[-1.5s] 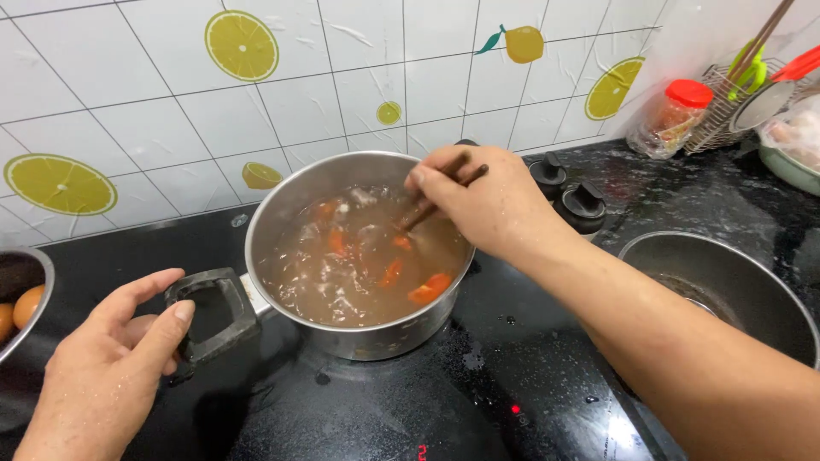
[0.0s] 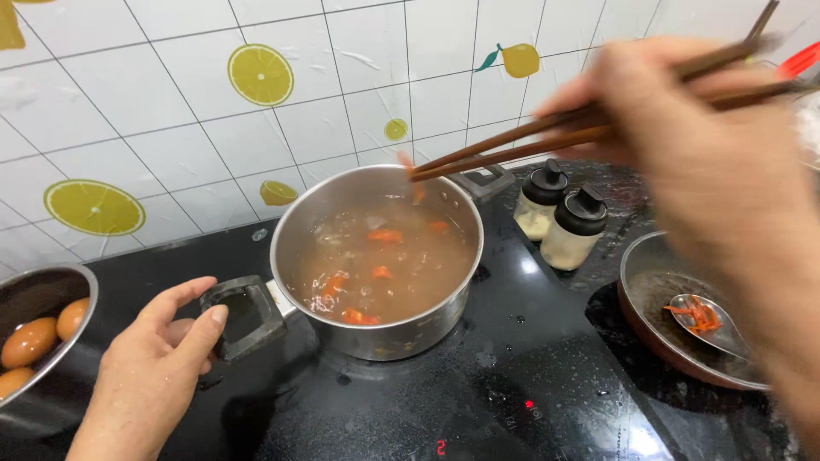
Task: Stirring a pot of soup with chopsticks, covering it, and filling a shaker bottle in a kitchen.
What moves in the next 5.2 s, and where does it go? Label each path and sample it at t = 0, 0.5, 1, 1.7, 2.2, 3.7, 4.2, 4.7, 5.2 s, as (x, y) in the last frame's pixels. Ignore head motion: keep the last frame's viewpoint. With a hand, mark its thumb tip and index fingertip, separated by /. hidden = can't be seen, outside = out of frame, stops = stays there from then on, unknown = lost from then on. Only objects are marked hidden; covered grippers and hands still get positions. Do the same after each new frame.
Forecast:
pair of brown wooden chopsticks: (596, 123) (608, 121) (617, 119) (431, 217) (509, 182) (514, 161) (431, 222) (430, 191) (424, 205)
left hand: (214, 322)/(209, 292) (227, 310)/(224, 281) (207, 319)/(200, 289) (225, 326)/(219, 297) (221, 339)/(211, 306) (224, 330)/(212, 303) stops

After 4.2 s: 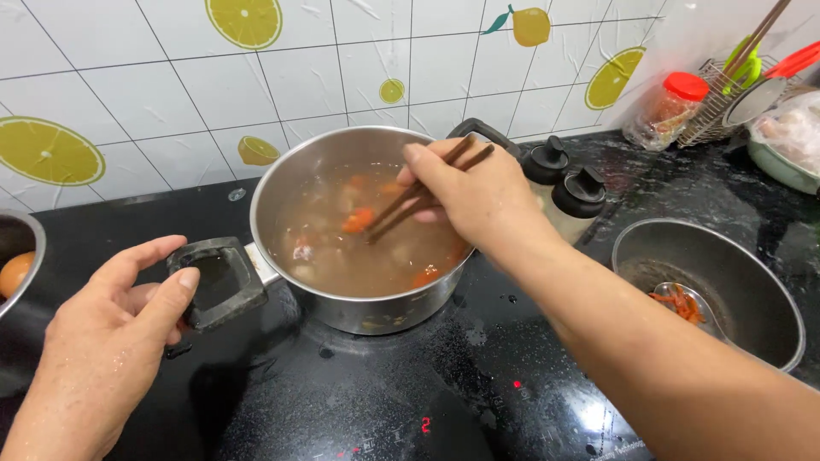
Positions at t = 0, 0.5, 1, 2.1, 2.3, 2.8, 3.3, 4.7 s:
pair of brown wooden chopsticks: (425, 191) (427, 155) (419, 171) (412, 167) (446, 142) (453, 230) (483, 169) (481, 154)
left hand: (182, 285)/(174, 254) (183, 284)/(177, 255) (182, 287)/(177, 257) (174, 289)/(166, 259) (178, 289)/(170, 260) (182, 289)/(176, 255) (183, 293)/(178, 261) (140, 331)/(130, 289)
right hand: (418, 154)/(406, 182) (442, 103)/(422, 137) (407, 151)/(401, 168) (413, 132)/(397, 132) (431, 112)/(406, 111) (425, 246)/(410, 246) (457, 170)/(442, 170) (484, 100)/(468, 130)

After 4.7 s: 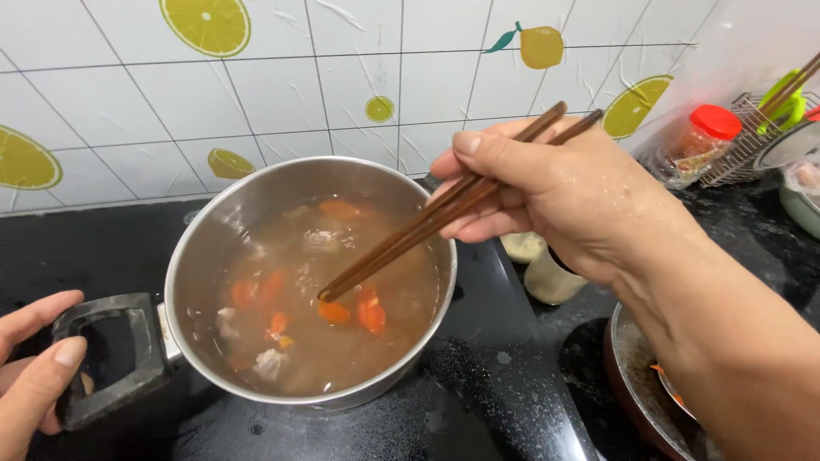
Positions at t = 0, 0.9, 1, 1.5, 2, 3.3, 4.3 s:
pair of brown wooden chopsticks: (459, 202) (375, 229) (357, 238) (350, 238) (361, 248) (412, 141) (444, 223)
left hand: (64, 355)/(62, 303) (80, 347)/(77, 294) (83, 343)/(79, 293) (88, 345)/(80, 292) (90, 343)/(81, 293) (99, 347)/(93, 293) (94, 346)/(90, 293)
right hand: (466, 142)/(446, 172) (347, 212)/(333, 215) (336, 212)/(320, 213) (339, 200)/(319, 208) (373, 198)/(350, 207) (390, 106)/(381, 126) (415, 201)/(393, 203)

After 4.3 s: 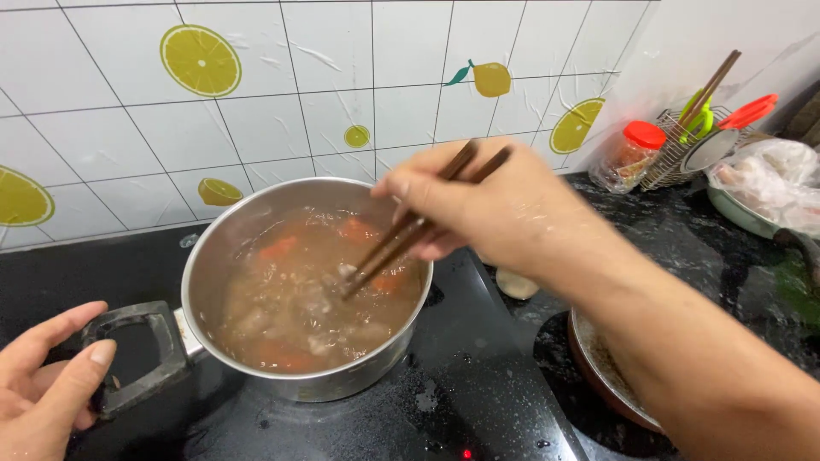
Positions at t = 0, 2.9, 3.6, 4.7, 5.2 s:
pair of brown wooden chopsticks: (422, 219) (636, 364) (636, 364) (636, 364) (623, 388)
glass pot lid with black knob: hidden outside outside (267, 224) (263, 233)
left hand: (100, 361)/(93, 311) (700, 389)/(707, 378) outside/(157, 10) (282, 200)/(272, 132) (280, 203)/(262, 165)
right hand: (397, 194)/(379, 199) outside (444, 121)/(393, 140) (740, 370)/(714, 378) (604, 384)/(619, 397)

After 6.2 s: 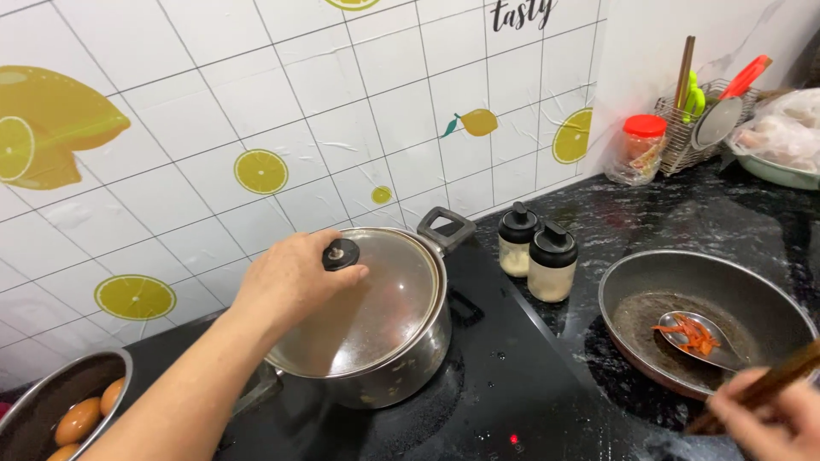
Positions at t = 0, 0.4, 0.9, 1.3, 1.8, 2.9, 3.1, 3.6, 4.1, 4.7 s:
pair of brown wooden chopsticks: (766, 388) (706, 301) (413, 231) (385, 238) (389, 246) (396, 247) (395, 246) (398, 248) (404, 244) (402, 243)
glass pot lid with black knob: (352, 302) (351, 305) (263, 241) (218, 234) (296, 255) (360, 277) (360, 281) stops
left hand: (360, 273)/(342, 253) (356, 269)/(342, 259) (243, 193)/(233, 198) (192, 184)/(178, 186) (279, 207)/(262, 202) (351, 236)/(336, 234) (354, 242)/(341, 242) (357, 249)/(346, 246) (364, 253)/(348, 240) (367, 257)/(350, 237)
right hand: (720, 408)/(731, 390) (690, 359)/(678, 382) (448, 250)/(440, 228) (407, 248)/(417, 246) (418, 260)/(432, 229) (449, 290)/(455, 268) (457, 288)/(454, 275) (454, 283)/(455, 274) (458, 283)/(455, 275) (470, 282)/(453, 274)

